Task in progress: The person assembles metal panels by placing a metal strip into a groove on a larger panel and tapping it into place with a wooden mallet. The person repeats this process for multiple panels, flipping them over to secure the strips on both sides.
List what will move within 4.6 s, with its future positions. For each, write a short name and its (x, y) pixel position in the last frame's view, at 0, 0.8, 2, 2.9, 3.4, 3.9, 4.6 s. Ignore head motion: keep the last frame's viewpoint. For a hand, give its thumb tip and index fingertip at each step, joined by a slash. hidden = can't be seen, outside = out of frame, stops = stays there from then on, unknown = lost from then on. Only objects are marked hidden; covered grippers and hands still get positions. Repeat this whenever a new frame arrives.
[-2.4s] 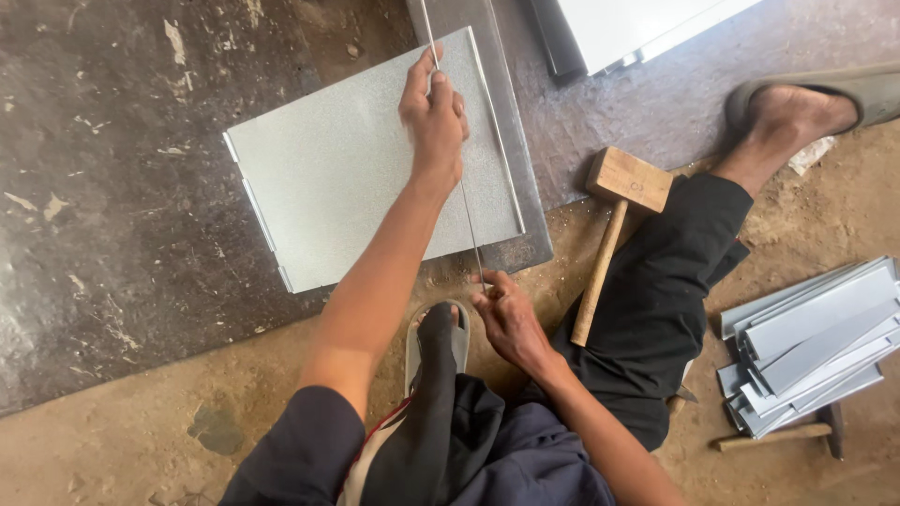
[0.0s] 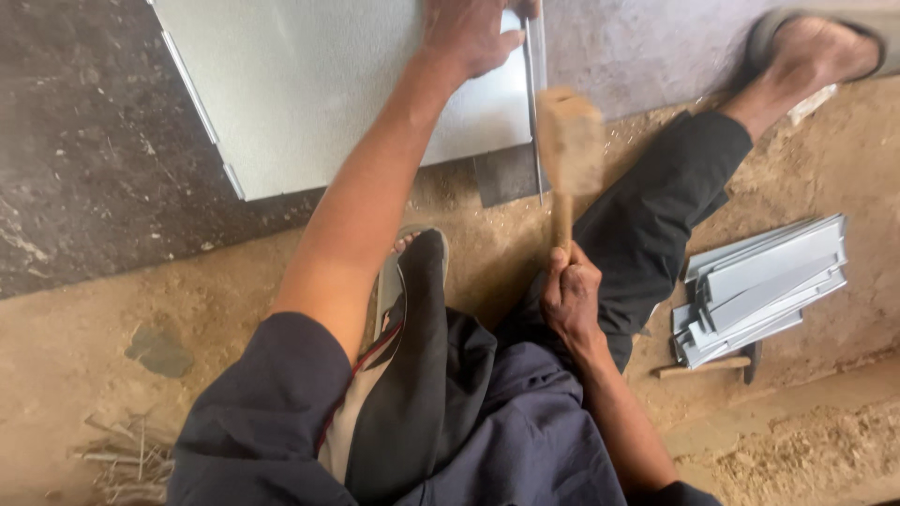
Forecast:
galvanized metal panel: (337, 63) (337, 66) (339, 75) (355, 59) (353, 60) (348, 62) (356, 62)
thin metal rod: (533, 63) (531, 58) (526, 67) outside (520, 9) stops
wooden mallet: (568, 141) (564, 118) (566, 122) outside outside outside outside
left hand: (521, 38)/(526, 20) (519, 40)/(526, 23) (519, 46)/(523, 27) (533, 39)/outside (535, 46)/(517, 21) (537, 48)/(518, 36) (537, 41)/(520, 33)
right hand: (559, 246)/(548, 262) (555, 233)/(548, 255) (555, 238)/(543, 268) (568, 70)/(559, 102) (563, 44)/(562, 87) (572, 97)/(568, 134) (568, 50)/(563, 95)

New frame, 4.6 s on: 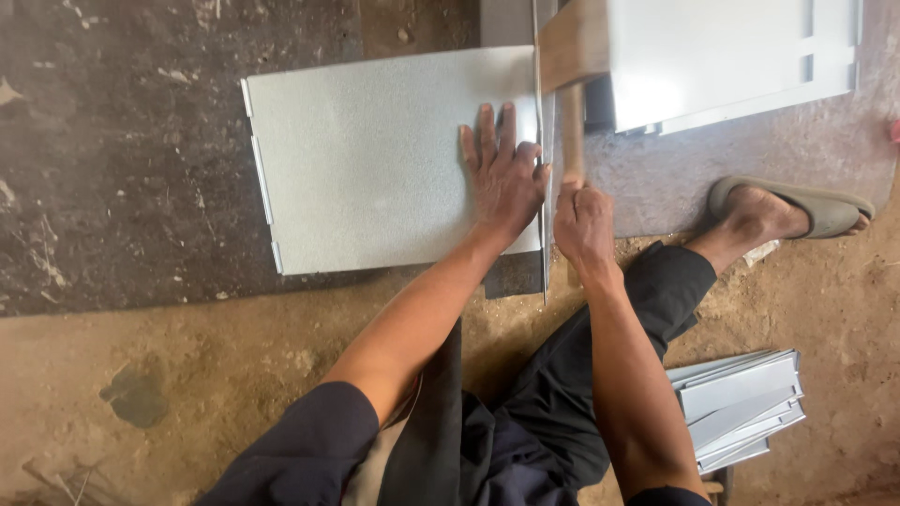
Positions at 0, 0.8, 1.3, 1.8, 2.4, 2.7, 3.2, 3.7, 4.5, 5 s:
galvanized metal panel: (397, 159) (398, 159) (399, 155) (386, 149) stops
wooden mallet: (574, 42) (570, 46) (584, 123) (569, 113) (589, 183) (571, 205) (573, 119) (684, 112) (618, 196) (586, 243)
left hand: (547, 167)/(534, 160) (545, 170)/(532, 162) (534, 182)/(525, 117) (505, 197)/(509, 94) (500, 192)/(507, 98) (498, 162)/(509, 93) (507, 194)/(509, 94) (516, 192)/(512, 92) (510, 189)/(506, 95) (509, 187)/(505, 97)
right hand: (571, 179)/(564, 211) (569, 185)/(559, 220) (575, 235)/(567, 262) (557, 247)/(556, 280) (562, 290)/(554, 307) (553, 302)/(547, 322) (557, 243)/(559, 278) (604, 228)/(576, 254) (564, 295)/(556, 321) (555, 328)/(546, 342)

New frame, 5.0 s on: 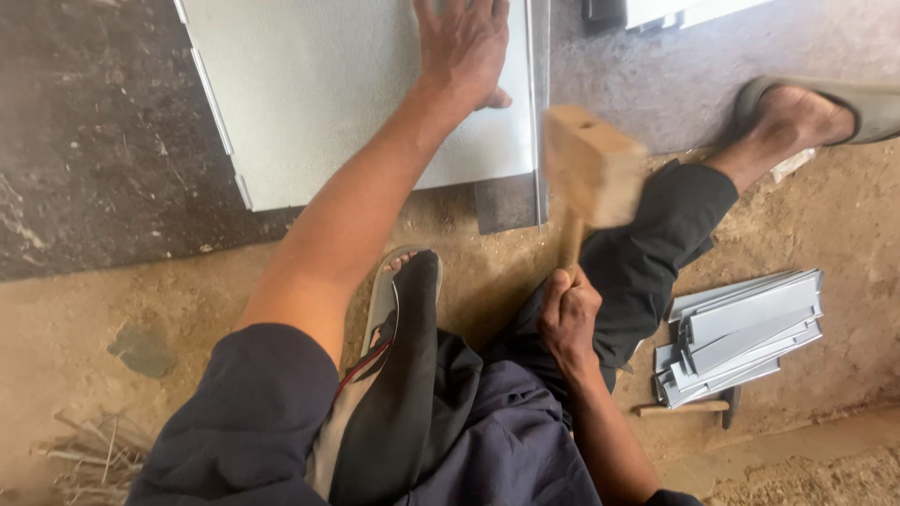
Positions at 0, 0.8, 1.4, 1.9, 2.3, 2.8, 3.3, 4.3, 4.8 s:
galvanized metal panel: (359, 73) (359, 61) (364, 72) (365, 68) (362, 77) (360, 69) (285, 36) (380, 80) (377, 28)
thin metal rod: (533, 77) (533, 77) (533, 77) (533, 77) (533, 77) (515, 44) (546, 101) (575, 118) (593, 79)
wooden mallet: (593, 166) (574, 11) outside outside (540, 133) (539, 133) (542, 145) (508, 160) (502, 114)
left hand: (505, 106)/outside (506, 109)/outside (508, 110)/outside (506, 108)/outside (483, 130)/(483, 84) (336, 164)/(344, 162) (415, 173)/(419, 152) (501, 186)/(503, 169) (492, 173)/(491, 167)
right hand: (558, 263)/(550, 278) (564, 165)/(563, 201) (579, 105)/(569, 147) (571, 102)/(564, 130) (542, 247)/(545, 265) (530, 249)/(527, 268) (527, 263)/(515, 285) (518, 279)/(509, 288) (513, 247)/(507, 266)

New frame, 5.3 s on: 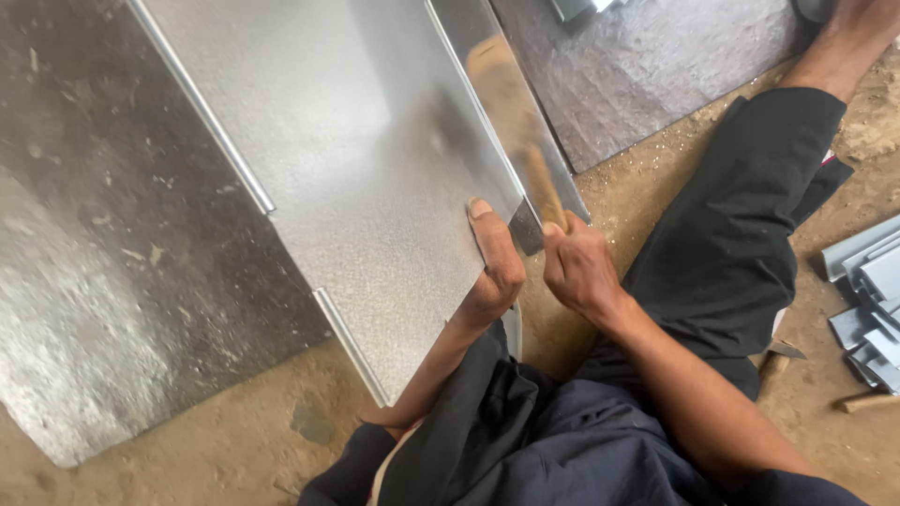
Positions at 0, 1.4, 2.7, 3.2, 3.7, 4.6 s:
galvanized metal panel: (337, 148) (342, 131) (335, 153) (323, 155) (324, 159) (388, 145)
thin metal rod: (475, 105) (443, 85) (457, 93) (476, 106) (475, 105) (493, 75)
wooden mallet: (501, 87) outside (472, 45) (512, 118) (539, 175) (570, 132)
left hand: (482, 208)/(481, 211) (471, 218)/(476, 215) (477, 215)/(465, 205) (473, 212)/(462, 198) (474, 213)/(467, 200) (394, 239)/(406, 231)
right hand: (547, 221)/(554, 243) (496, 128)/(511, 164) (523, 179)/(537, 210) (552, 242)/(564, 265) (575, 281)/(587, 305) (604, 250)/(603, 283)

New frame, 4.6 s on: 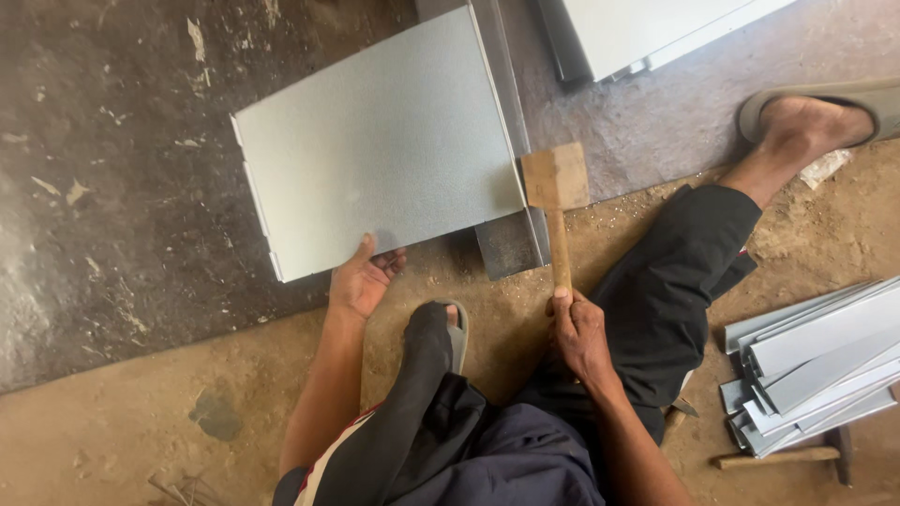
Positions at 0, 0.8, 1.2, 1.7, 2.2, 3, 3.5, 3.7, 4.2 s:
galvanized metal panel: (380, 145) (363, 151) (364, 152) (365, 153) (366, 155) (369, 143) (369, 135) (313, 105) (396, 103)
thin metal rod: (499, 110) (490, 120) (490, 120) (490, 120) (490, 120) (490, 120) (492, 99) (487, 100) (607, 206)
wooden mallet: (554, 179) (509, 26) (527, 2) (551, 74) (575, 149) (633, 164) (611, 191) stops
left hand: (365, 237)/(376, 232) (489, 169)/(460, 60) (486, 174)/(459, 62) (486, 171)/(459, 66) (486, 170)/(461, 71) (499, 201)/(490, 176) (426, 214)/(427, 203) (397, 209)/(393, 193) (304, 136)/(299, 134)
right hand: (561, 290)/(554, 320) (540, 164)/(545, 202) (537, 144)/(544, 183) (553, 209)/(558, 243) (568, 266)/(571, 296) (608, 270)/(589, 297) (590, 258)/(614, 238) (600, 248)/(620, 225) (557, 223)/(579, 226)

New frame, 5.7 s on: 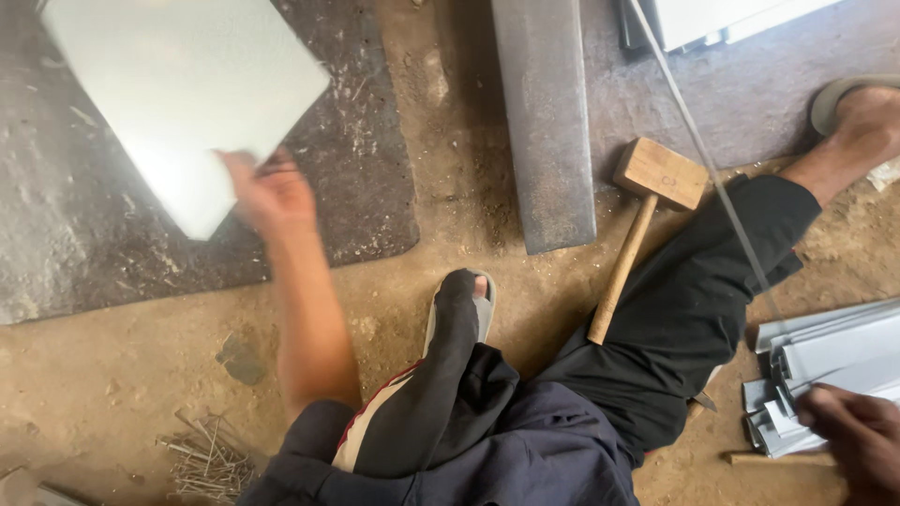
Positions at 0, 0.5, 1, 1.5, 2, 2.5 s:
thin metal rod: (710, 171) (601, 167) (777, 256) (453, 2) (405, 2) outside
galvanized metal panel: (724, 14) (724, 14) (724, 14) (724, 14) outside (566, 46)
left hand: (223, 148)/(236, 132) (277, 111)/(307, 82) (522, 223)/(529, 208) (440, 83)/(455, 57) (388, 119)/(398, 90) (397, 65)/(418, 15)
right hand: (795, 157)/(790, 188) (713, 321)/(706, 340) (693, 242)/(718, 247) (642, 85)/(650, 79) outside (499, 248)/(491, 237)

